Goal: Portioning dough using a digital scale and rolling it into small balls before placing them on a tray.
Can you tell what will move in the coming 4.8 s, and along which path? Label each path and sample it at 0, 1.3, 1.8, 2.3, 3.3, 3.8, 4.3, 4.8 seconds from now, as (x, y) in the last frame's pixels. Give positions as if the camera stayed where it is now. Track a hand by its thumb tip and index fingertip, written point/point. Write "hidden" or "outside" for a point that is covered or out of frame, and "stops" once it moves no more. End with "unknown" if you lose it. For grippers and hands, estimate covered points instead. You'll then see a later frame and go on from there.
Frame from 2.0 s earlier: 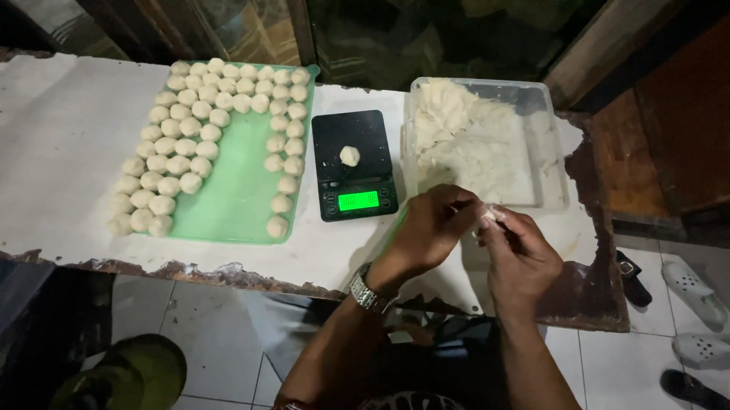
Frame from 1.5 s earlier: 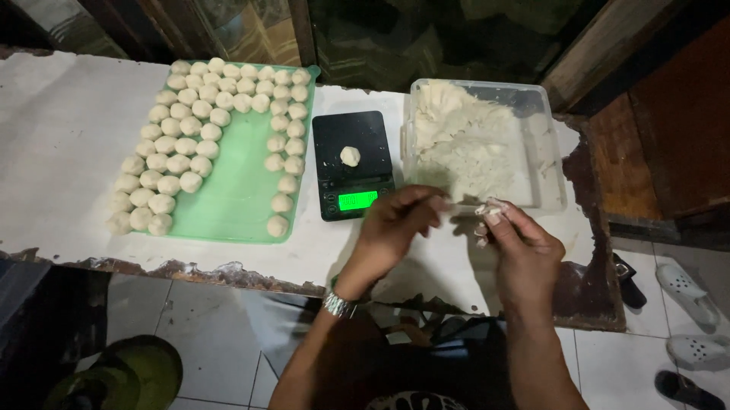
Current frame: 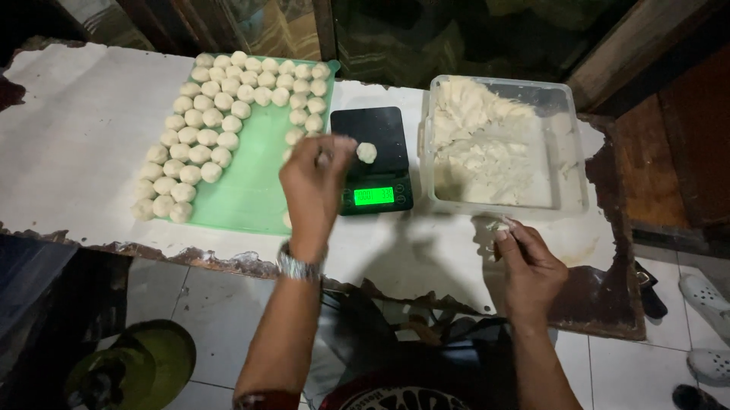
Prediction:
small scrap of dough: (503, 230) (460, 255) (478, 244) (479, 244) (457, 252) (454, 251) (473, 247) (472, 249)
left hand: (353, 148)/(352, 147) (453, 262)/(449, 251) (405, 233)/(399, 244) (367, 154)/(369, 143) (448, 257)/(446, 242) (443, 254)/(441, 247) (417, 242)/(411, 235) (351, 170)/(353, 157)
right hand: (502, 232)/(507, 222) (460, 258)/(462, 248) (480, 243)/(483, 237) (477, 243)/(483, 233) (464, 255)/(468, 248) (458, 257)/(456, 245) (475, 253)/(479, 235) (474, 247)/(474, 237)

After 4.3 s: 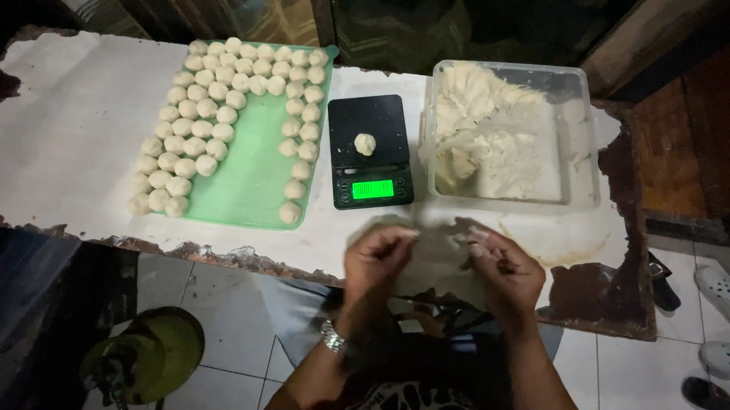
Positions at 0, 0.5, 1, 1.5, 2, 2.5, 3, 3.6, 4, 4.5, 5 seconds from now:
round dough ball: (365, 143) (365, 143) (365, 143) (365, 143) (365, 143) (363, 142) (421, 185) (472, 259) (471, 265) (461, 256) (462, 251)
left hand: (415, 239)/(409, 232) (345, 164)/(347, 151) (365, 149)/(358, 140) (347, 151)/(345, 141) (372, 157)/(359, 130) (370, 149)/(360, 123) (399, 181)/(410, 174) (468, 260)/(468, 252) (473, 251)/(470, 260) (448, 240)/(455, 256) (464, 267)/(460, 247)
right hand: (477, 250)/(481, 231) (476, 244)/(476, 234) (476, 245)/(477, 236) (479, 245)/(478, 236) (476, 246)/(479, 240) (477, 245)/(480, 240) (471, 238)/(479, 218) (486, 262)/(464, 238) (473, 278)/(467, 253) (468, 260)/(476, 255) (462, 256)/(468, 248)

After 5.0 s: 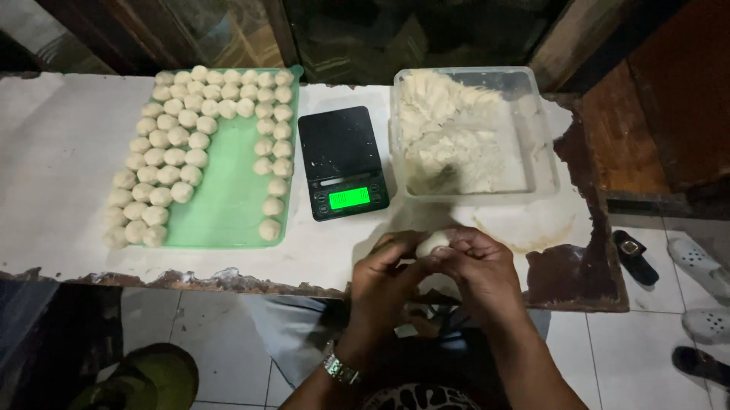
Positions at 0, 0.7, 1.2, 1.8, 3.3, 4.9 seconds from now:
round dough ball: (433, 245) (426, 241) (411, 233) (411, 251) (386, 262) (390, 248)
left hand: (436, 260)/(431, 241) (420, 249)/(420, 241) (404, 244)/(404, 227) (401, 243)/(401, 240) (373, 287)/(385, 224) (385, 256)/(375, 237)
right hand: (436, 251)/(440, 242) (432, 246)/(433, 239) (418, 262)/(416, 240) (422, 261)/(423, 242) (401, 266)/(406, 253) (395, 256)/(392, 252)

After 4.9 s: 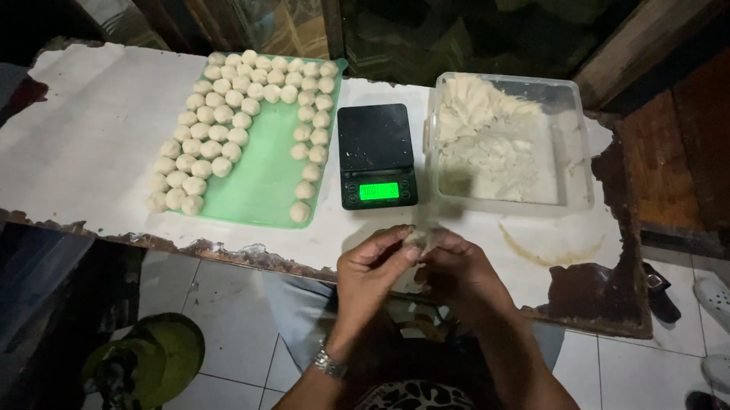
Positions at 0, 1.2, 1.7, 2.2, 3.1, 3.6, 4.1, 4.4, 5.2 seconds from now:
round dough ball: (419, 241) hidden hidden (372, 269) (343, 270) (328, 270) (203, 202) (204, 189) (216, 184)
left hand: (415, 249)/(406, 229) (352, 237)/(389, 190) (347, 222)/(359, 209) (346, 227)/(353, 201) (359, 255)/(361, 241) (340, 260)/(340, 250) (222, 203)/(191, 175) (220, 190)/(187, 167) (459, 236)/(464, 210)
right hand: (422, 250)/(419, 247) (385, 265)/(379, 241) (360, 243)/(351, 208) (358, 247)/(355, 190) (310, 254)/(309, 214) (409, 252)/(404, 209) (411, 254)/(405, 233) (416, 250)/(415, 230) (539, 171)/(547, 169)

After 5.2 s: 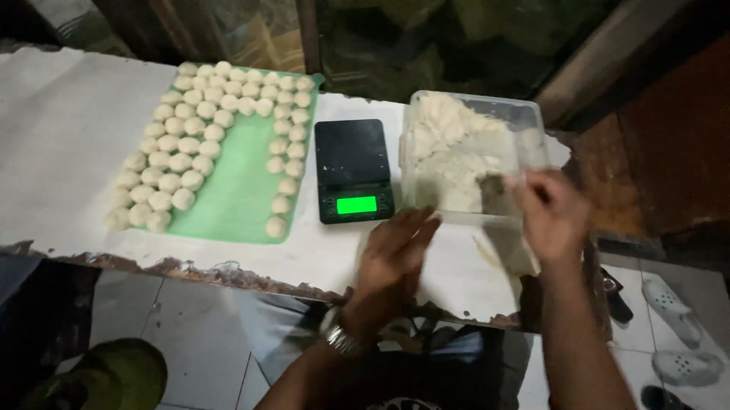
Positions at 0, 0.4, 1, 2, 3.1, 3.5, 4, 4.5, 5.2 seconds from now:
rough lump of dough: hidden hidden (508, 158) (616, 109) (472, 205) (472, 210) (499, 189) (519, 174) (438, 244)
left hand: (434, 246)/(439, 221) (455, 214)/(464, 207) (452, 213)/(464, 207) (457, 221)/(465, 205) (469, 226)/(473, 216) (476, 221)/(467, 198) (470, 222)/(479, 212) (465, 221)/(480, 213) (418, 196)/(464, 185)
right hand: (506, 183)/(513, 182) (488, 175)/(479, 146) (502, 163)/(510, 141) (613, 112)/(636, 78) (466, 209)/(463, 208) (471, 201)/(468, 205) (515, 176)/(518, 150) (511, 180)/(516, 164) (438, 255)/(444, 233)

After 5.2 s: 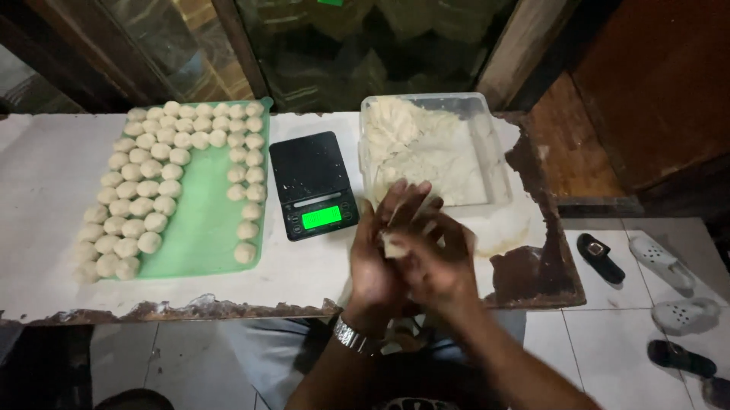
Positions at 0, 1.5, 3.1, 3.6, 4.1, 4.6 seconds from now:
rough lump of dough: (394, 245) (396, 278) hidden hidden hidden hidden
left hand: (367, 203)/(409, 184) (393, 252)/(397, 242) (296, 237)/(337, 198) (349, 291)/(364, 253) (367, 301)/(369, 251) (374, 292)/(376, 266)
right hand: (394, 256)/(395, 234) (397, 280)/(399, 235) (319, 319)/(291, 265) (321, 249)/(331, 212) (393, 270)/(379, 252) (398, 249)/(357, 254)

